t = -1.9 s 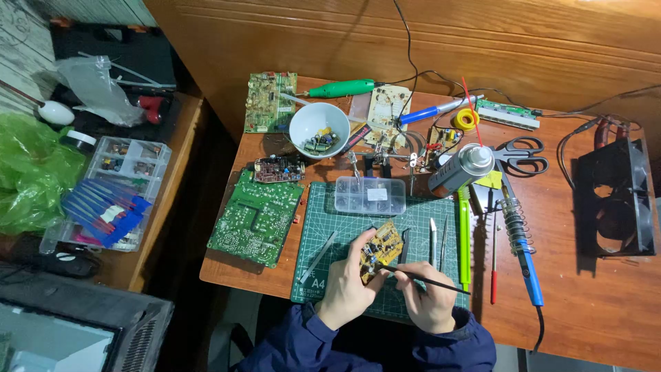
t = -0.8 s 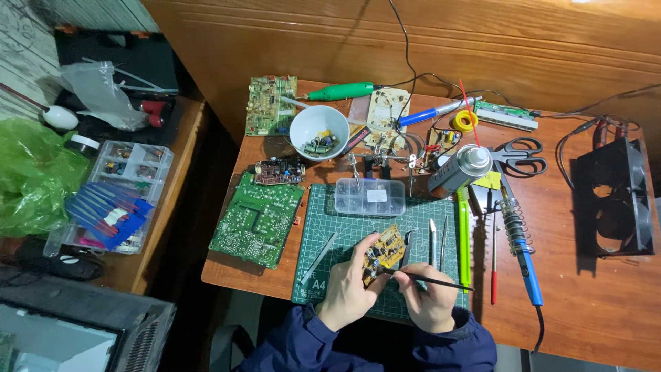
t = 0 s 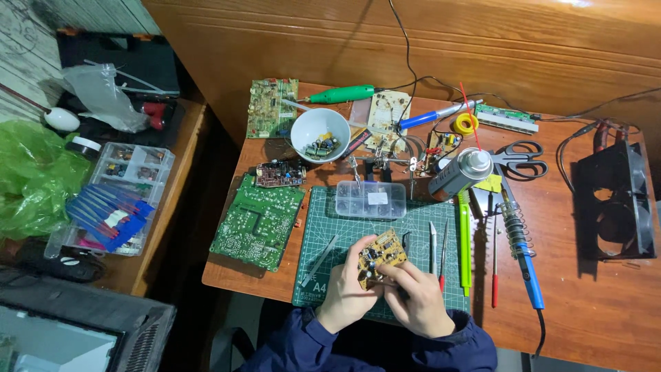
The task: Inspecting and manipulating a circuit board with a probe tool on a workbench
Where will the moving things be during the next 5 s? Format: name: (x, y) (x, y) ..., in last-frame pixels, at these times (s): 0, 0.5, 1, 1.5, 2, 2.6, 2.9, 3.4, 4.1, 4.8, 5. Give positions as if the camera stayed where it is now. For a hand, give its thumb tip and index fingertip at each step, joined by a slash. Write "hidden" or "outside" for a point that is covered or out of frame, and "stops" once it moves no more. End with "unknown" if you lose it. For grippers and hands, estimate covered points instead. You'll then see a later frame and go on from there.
small yellow and green circuit board: (380, 257) (379, 258) (379, 259) (379, 256) (383, 257) (382, 258) (381, 257) (385, 266) (392, 256) stops
thin black brush: (393, 285) (394, 289) (394, 288) (401, 292) (433, 294) (426, 296) (424, 296) (427, 272) (440, 273) (442, 270) (446, 273)
left hand: (386, 281)/(375, 238) (387, 283)/(372, 244) (386, 284)/(374, 245) (384, 281)/(370, 241) (392, 278)/(371, 239) (391, 278)/(370, 237) (389, 279)/(369, 237) (393, 294)/(371, 247) (376, 272)/(354, 231) (375, 271)/(369, 252) (375, 275)/(374, 268)
right hand: (386, 284)/(379, 265) (380, 285)/(381, 270) (379, 284)/(380, 273) (381, 283)/(384, 276) (418, 286)/(412, 281) (402, 285)/(395, 286) (401, 285)/(391, 286) (409, 263)/(414, 253) (416, 262)/(428, 257) (418, 263)/(433, 254) (438, 262)/(435, 254)

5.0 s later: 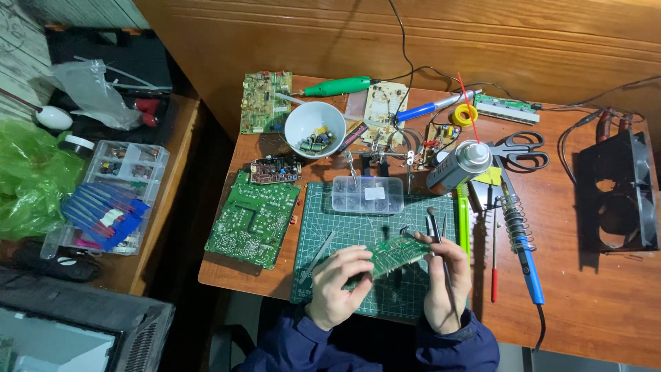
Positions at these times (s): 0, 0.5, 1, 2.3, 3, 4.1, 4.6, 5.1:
small yellow and green circuit board: (393, 254) (391, 264) (388, 266) (384, 275) (389, 279) (390, 276) (390, 271) (373, 266)
thin black brush: (444, 269) (444, 268) (437, 271) (415, 278) (425, 274) (427, 273) (430, 275) (445, 270)
left hand: (372, 272)/(370, 265) (368, 270)/(369, 279) (368, 271)/(367, 275) (362, 255)/(362, 241) (368, 263)/(368, 242) (368, 258)/(367, 233) (377, 270)/(373, 237) (362, 253)/(361, 234)
right hand: (436, 258)/(433, 250) (431, 258)/(433, 251) (415, 264)/(421, 255) (396, 269)/(395, 261) (406, 265)/(404, 257) (409, 263)/(408, 257) (414, 265)/(415, 258) (428, 264)/(425, 246)

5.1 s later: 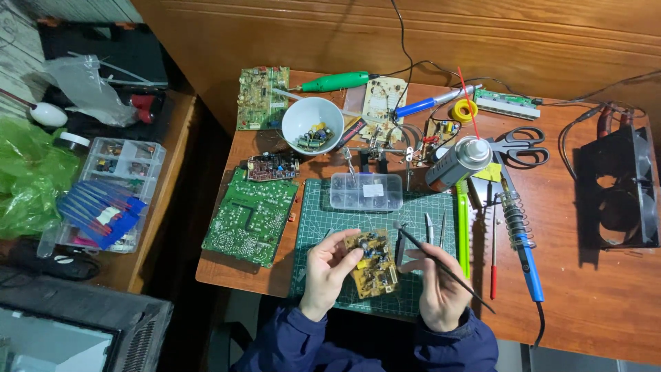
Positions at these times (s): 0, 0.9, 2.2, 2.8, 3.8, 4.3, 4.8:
thin black brush: (444, 268) (462, 274) (425, 290) (423, 292) (415, 290) (412, 287) (428, 287)
left hand: (361, 250)/(360, 232) (361, 250)/(367, 232) (365, 251)/(372, 247) (364, 251)/(372, 247) (364, 251)/(368, 247) (363, 254)/(363, 245) (359, 250)/(359, 241)
right hand: (428, 262)/(424, 244) (457, 274)/(435, 264) (407, 282)/(395, 272) (405, 283)/(393, 272) (398, 280)/(388, 272) (394, 276)/(381, 269) (409, 276)/(391, 271)

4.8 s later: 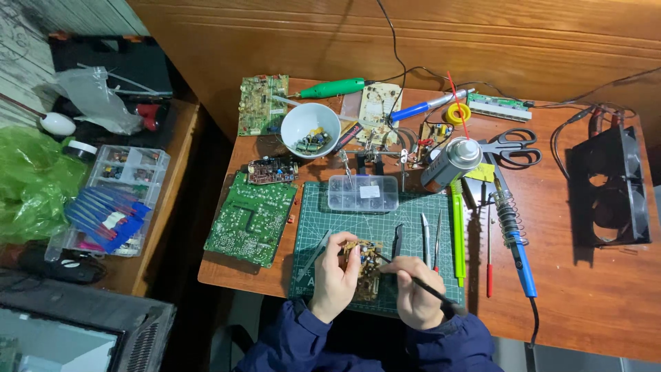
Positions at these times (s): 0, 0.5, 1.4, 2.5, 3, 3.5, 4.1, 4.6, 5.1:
small yellow and green circuit board: (365, 270) (365, 270) (364, 270) (369, 251) (366, 258) (364, 258) (357, 255) (358, 259) (363, 260)
thin black brush: (421, 283) (412, 286) (426, 289) (405, 284) (417, 283) (421, 288) (419, 243) (417, 233) (417, 233)
black curved tweezers: (397, 242) (397, 242) (397, 242) (397, 242) (397, 242) (397, 242) (397, 242) (403, 247) (390, 255)
left hand: (355, 249)/(355, 241) (358, 251)/(356, 243) (353, 248)/(352, 239) (380, 263)/(363, 221) (353, 250)/(363, 233) (353, 249)/(369, 235) (347, 247)/(359, 234) (350, 252)/(361, 233) (359, 261)/(368, 244)
right hand: (403, 272)/(386, 269) (395, 276)/(381, 273) (411, 281)/(397, 274) (383, 274)/(388, 267) (424, 290)/(392, 263) (415, 273)/(407, 263) (417, 247)/(413, 241) (400, 251)/(408, 245) (390, 257)/(384, 245)

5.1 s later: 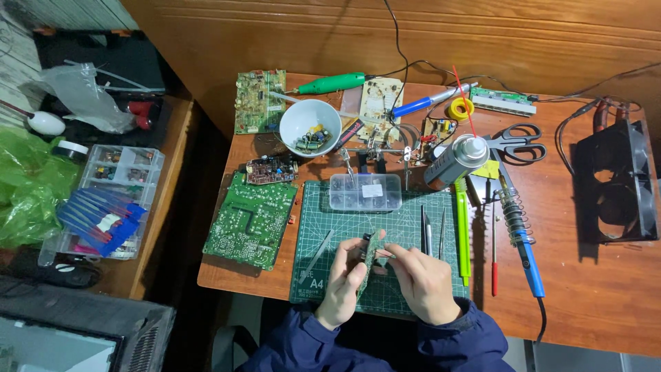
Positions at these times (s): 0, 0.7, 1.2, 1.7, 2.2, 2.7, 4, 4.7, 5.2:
black curved tweezers: (398, 259) (397, 259) (395, 258) (397, 260) (406, 265) (409, 263) (421, 260) (435, 232) (419, 257)
left hand: (364, 264)/(372, 245) (365, 265)/(373, 246) (370, 266)/(377, 246) (373, 269)/(377, 245) (367, 259)/(368, 241) (358, 258)/(362, 239) stops
right hand: (394, 258)/(389, 246) (393, 260)/(386, 249) (394, 259)/(387, 247) (392, 259)/(389, 253) (393, 260)/(392, 255) (399, 260)/(398, 256) (413, 252)/(412, 251) (428, 227)/(431, 219) (407, 248)/(404, 233)

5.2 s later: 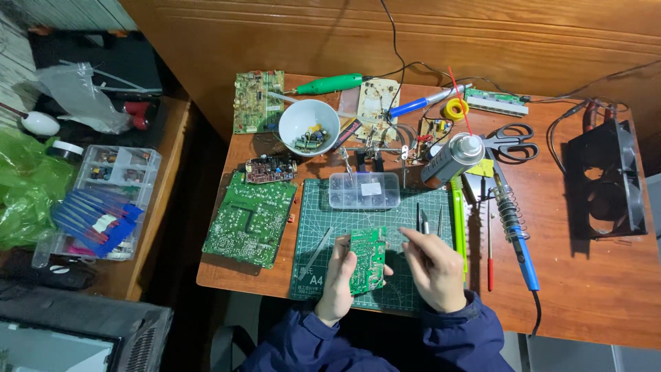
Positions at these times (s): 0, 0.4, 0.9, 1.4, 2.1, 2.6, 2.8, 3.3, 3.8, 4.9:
black curved tweezers: (420, 251) (422, 262) (409, 260) (407, 262) (413, 257) (404, 259) (409, 256) (411, 259) (402, 258) (407, 254)
left hand: (354, 252)/(368, 240) (350, 253)/(351, 236) (356, 254)/(369, 241) (360, 257)/(374, 243) (358, 254)/(368, 239) (351, 250)/(364, 236) (353, 250)/(363, 235) (350, 251)/(360, 234) (359, 255)/(367, 237) (348, 250)/(360, 235)
right hand: (406, 245)/(403, 230) (407, 252)/(405, 236) (398, 254)/(398, 243) (399, 257)/(396, 248) (402, 253)/(405, 243) (394, 256)/(393, 246) (400, 253)/(402, 243) (396, 255)/(394, 246) (393, 255)/(390, 246) (395, 255)/(395, 242)

